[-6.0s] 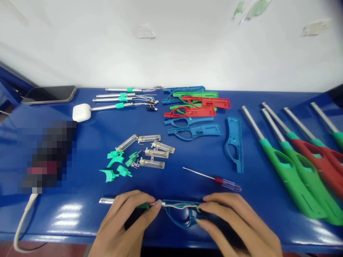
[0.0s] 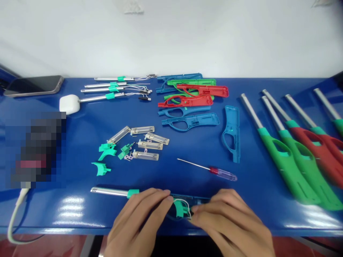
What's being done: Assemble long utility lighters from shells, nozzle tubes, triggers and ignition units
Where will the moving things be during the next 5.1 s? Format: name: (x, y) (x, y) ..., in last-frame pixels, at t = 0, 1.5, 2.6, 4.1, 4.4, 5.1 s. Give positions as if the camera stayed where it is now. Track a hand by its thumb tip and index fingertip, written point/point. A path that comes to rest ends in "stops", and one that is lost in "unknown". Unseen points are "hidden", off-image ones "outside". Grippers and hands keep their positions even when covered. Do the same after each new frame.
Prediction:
blue lighter shell half: (193, 206) (192, 207) (188, 207) (185, 209) (177, 212) (183, 210)
green plastic trigger: (181, 208) (181, 206) (180, 207) (181, 208) (174, 212) (178, 210)
left hand: (154, 225)/(169, 202) (145, 214)/(170, 199) (145, 213)/(170, 201) (151, 213)/(171, 204) (125, 198)/(142, 190) (90, 171)/(93, 164)
right hand: (203, 226)/(194, 222) (198, 214)/(190, 210) (207, 217)/(185, 198) (206, 213)/(181, 199) (194, 204)/(179, 206) (196, 198)/(183, 198)

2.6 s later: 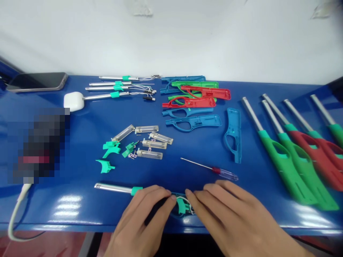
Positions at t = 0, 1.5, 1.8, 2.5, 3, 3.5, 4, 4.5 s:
blue lighter shell half: (191, 206) (187, 208) (180, 211) (186, 210) stops
left hand: (148, 212)/(173, 200) (154, 211)/(174, 203) (131, 195)/(147, 187) (95, 168)/(97, 161) (104, 166)/(105, 161) (104, 166)/(103, 162) (104, 166)/(101, 160) (121, 159)/(128, 152)
right hand: (212, 214)/(188, 197) (209, 211)/(185, 197) (201, 201)/(184, 203) (200, 196)/(187, 196) (217, 192)/(208, 194) (219, 194)/(209, 198) (215, 193)/(207, 198) (161, 185)/(139, 165)

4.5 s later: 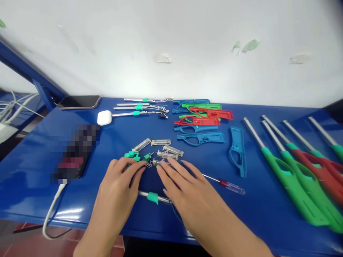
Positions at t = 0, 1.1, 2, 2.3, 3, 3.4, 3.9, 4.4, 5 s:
clear gas reservoir: (162, 163) (182, 179) (184, 185) (185, 179) (183, 181) (183, 180) (183, 180) (180, 186) (179, 189)
small pale valve lever clip: (148, 164) (146, 164) (160, 176) (165, 180) (173, 181) (173, 181) (172, 183) (170, 185) (169, 188)
left hand: (142, 166)/(146, 161) (141, 167)/(144, 167) (160, 178)/(168, 182) (163, 177)/(166, 179) (162, 178)/(172, 184) (161, 180)/(172, 183) (162, 181)/(172, 182) (155, 188)/(147, 214) (154, 187)/(154, 215)
right hand: (176, 191)/(157, 172) (194, 183)/(185, 174) (200, 191)/(185, 181) (196, 184)/(186, 179) (194, 187)/(185, 180) (192, 187)/(183, 179) (194, 185)/(185, 179) (190, 197)/(179, 182) (198, 198)/(174, 182)

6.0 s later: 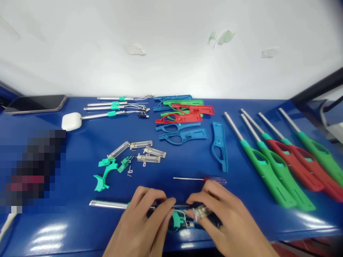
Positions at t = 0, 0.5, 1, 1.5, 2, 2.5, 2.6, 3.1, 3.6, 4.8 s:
left hand: (162, 209)/(178, 201) (165, 207)/(181, 206) (164, 213)/(183, 208) (166, 212)/(184, 208) (167, 209)/(185, 208) (166, 211)/(185, 207) (166, 211)/(185, 207) (167, 210)/(186, 208) (167, 213)/(183, 211) (166, 211)/(183, 213)
right hand: (192, 203)/(186, 205) (191, 217)/(191, 193) (204, 217)/(191, 201) (202, 216)/(192, 200) (201, 219)/(189, 200) (202, 218)/(188, 201) (202, 218)/(189, 200) (206, 220)/(189, 201) (205, 215)/(199, 209) (205, 218)/(198, 208)

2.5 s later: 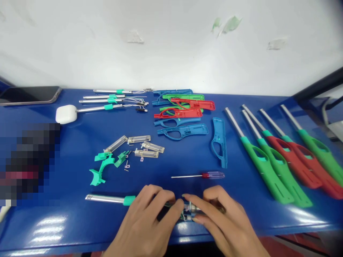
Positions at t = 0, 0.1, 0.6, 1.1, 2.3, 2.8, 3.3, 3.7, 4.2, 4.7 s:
left hand: (163, 206)/(182, 202) (163, 206)/(182, 202) (164, 205)/(183, 203) (164, 208)/(180, 206) (163, 206)/(180, 208) (166, 211)/(181, 205) (168, 214)/(182, 206) (165, 219)/(176, 207) (170, 218)/(176, 202) (170, 224)/(177, 206)
right hand: (199, 213)/(186, 196) (200, 213)/(187, 195) (203, 215)/(186, 196) (203, 210)/(197, 204) (202, 213)/(195, 203) (201, 212)/(194, 203) (200, 210)/(195, 205) (203, 213)/(195, 201) (205, 213)/(195, 205) (201, 215)/(192, 204)

